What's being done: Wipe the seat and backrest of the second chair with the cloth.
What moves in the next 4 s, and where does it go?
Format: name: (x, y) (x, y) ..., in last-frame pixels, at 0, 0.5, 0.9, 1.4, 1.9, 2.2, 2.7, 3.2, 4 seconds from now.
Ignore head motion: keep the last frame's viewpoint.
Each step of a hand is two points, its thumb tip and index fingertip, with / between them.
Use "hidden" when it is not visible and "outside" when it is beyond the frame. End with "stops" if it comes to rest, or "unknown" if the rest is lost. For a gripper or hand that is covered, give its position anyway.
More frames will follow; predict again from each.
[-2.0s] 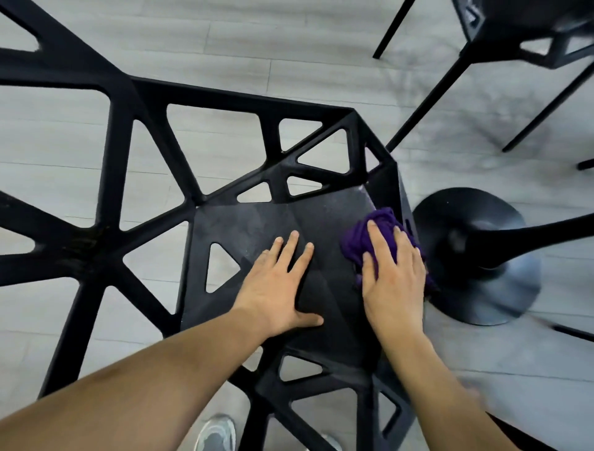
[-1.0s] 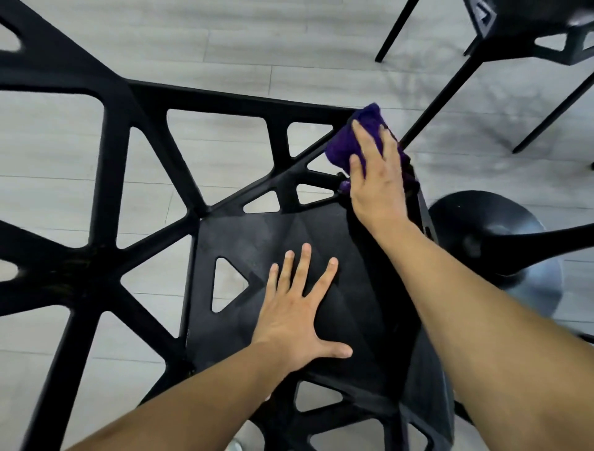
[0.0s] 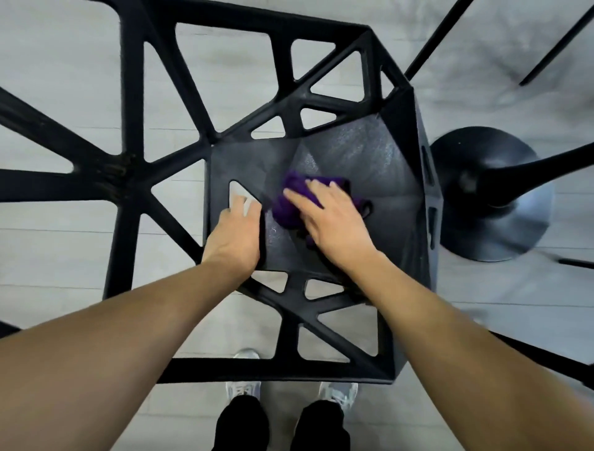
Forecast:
purple cloth: (311, 200) (408, 266) (417, 163) (406, 272) (336, 302) (244, 266) (344, 313) (288, 236) (170, 188)
left hand: (242, 232)/(255, 209) (331, 249)/(340, 211) (347, 267)/(356, 219) (289, 274)/(297, 240) (206, 379)/(211, 329) (215, 375)/(217, 319) (224, 372)/(206, 313) (148, 375)/(135, 313) unknown
right hand: (308, 211)/(294, 188) (391, 276)/(392, 245) (418, 169)/(431, 141) (395, 287)/(389, 258) (320, 312)/(302, 288) (232, 282)/(214, 264) (351, 320)/(330, 302) (287, 244)/(277, 223) (178, 184)/(180, 156)

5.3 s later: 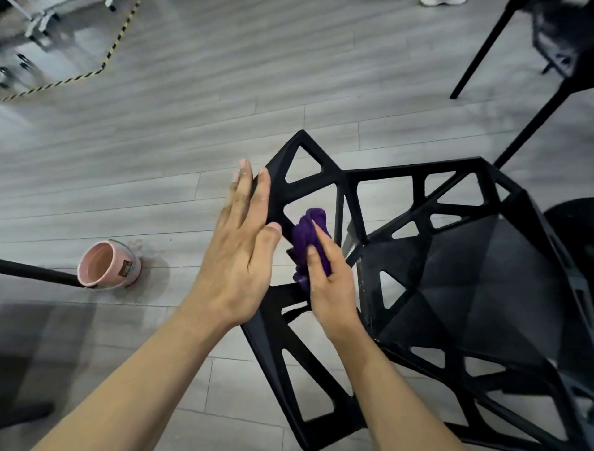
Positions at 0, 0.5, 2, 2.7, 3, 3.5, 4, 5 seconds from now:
purple cloth: (310, 244) (343, 216) (312, 290) (337, 259) (336, 214) (363, 272) (382, 273) (332, 288)
left hand: (267, 222)/(263, 167) (270, 224)/(268, 170) (255, 220)/(251, 171) (296, 184)/(295, 141) (301, 186)/(301, 144) (298, 184)/(300, 146) (299, 181)/(297, 145) (253, 208)/(248, 176)
right hand: (317, 251)/(317, 225) (350, 212)/(351, 199) (318, 289)/(312, 271) (335, 253)/(339, 239) (333, 205)/(343, 196) (366, 265)/(365, 253) (379, 284)/(377, 272) (334, 279)/(325, 266)

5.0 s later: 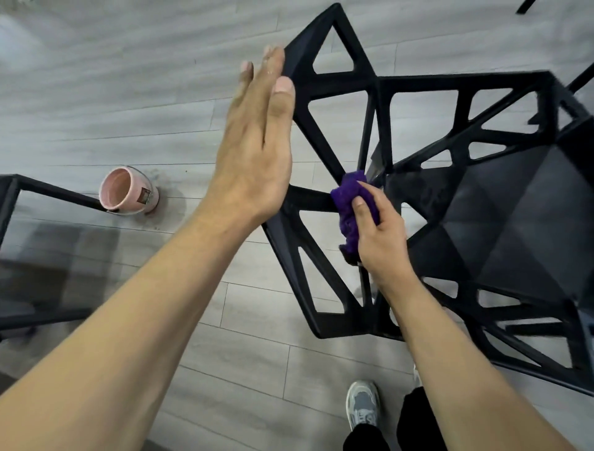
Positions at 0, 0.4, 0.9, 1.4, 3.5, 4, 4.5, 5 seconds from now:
purple cloth: (353, 206) (308, 235) (364, 274) (367, 270) hidden (398, 184) (396, 217) (393, 203)
left hand: (272, 85)/(268, 50) (271, 84)/(270, 54) (315, 110)/(308, 64) (316, 107)/(307, 64) unknown
right hand: (355, 197)/(347, 181) (318, 245)/(305, 223) (368, 270)/(359, 259) (366, 260)/(352, 257) unknown

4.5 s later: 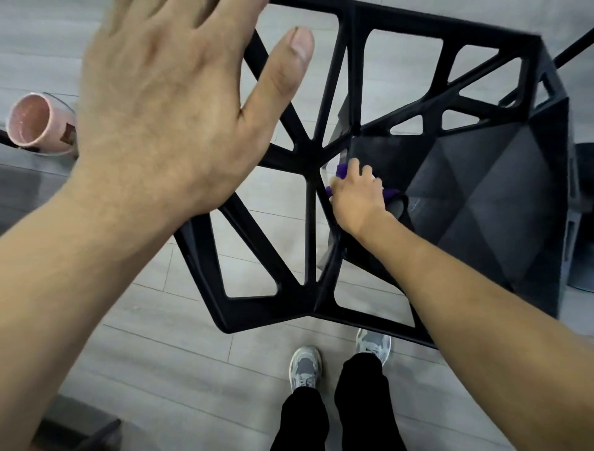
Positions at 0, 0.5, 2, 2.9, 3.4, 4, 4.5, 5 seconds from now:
purple cloth: (356, 186) (354, 171) hidden (452, 200) (418, 243) (456, 170) (395, 219) (374, 130)
left hand: (299, 27)/(265, 4) (289, 19)/outside unknown
right hand: (342, 193)/(344, 189) (344, 172)/(345, 163) unknown

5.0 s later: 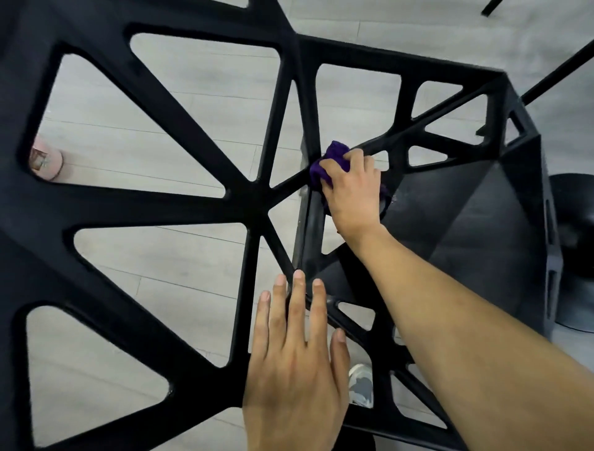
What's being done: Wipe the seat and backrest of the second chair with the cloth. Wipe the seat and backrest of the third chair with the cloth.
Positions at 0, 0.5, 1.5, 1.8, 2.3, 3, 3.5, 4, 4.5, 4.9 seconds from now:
purple cloth: (336, 167) (326, 240) hidden hidden hidden hidden hidden hidden outside outside
right hand: (330, 181)/(331, 167) (321, 255)/(317, 236) unknown

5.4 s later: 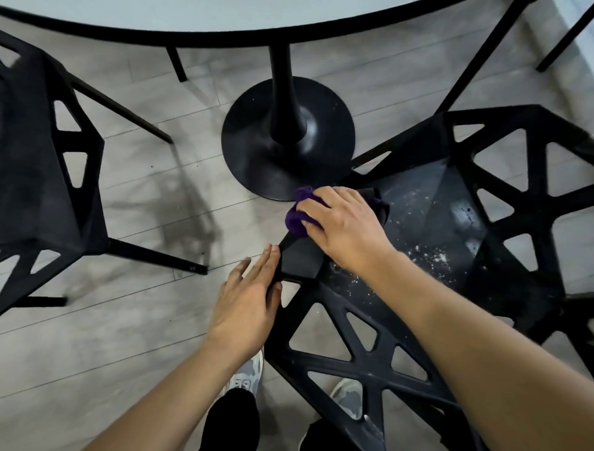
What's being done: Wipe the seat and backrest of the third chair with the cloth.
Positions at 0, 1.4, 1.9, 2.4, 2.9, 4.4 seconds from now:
purple cloth: (314, 212) (329, 267) (344, 281) (433, 247) (429, 244) (453, 132)
left hand: (274, 280)/(274, 242) (258, 259)/(285, 233) (272, 260)/(284, 232) (366, 240)/(377, 206) stops
right hand: (307, 225)/(304, 211) (329, 289)/(319, 261) (341, 294)/(331, 269) (430, 260)/(435, 232) (424, 260)/(433, 230) (447, 155)/(454, 126)

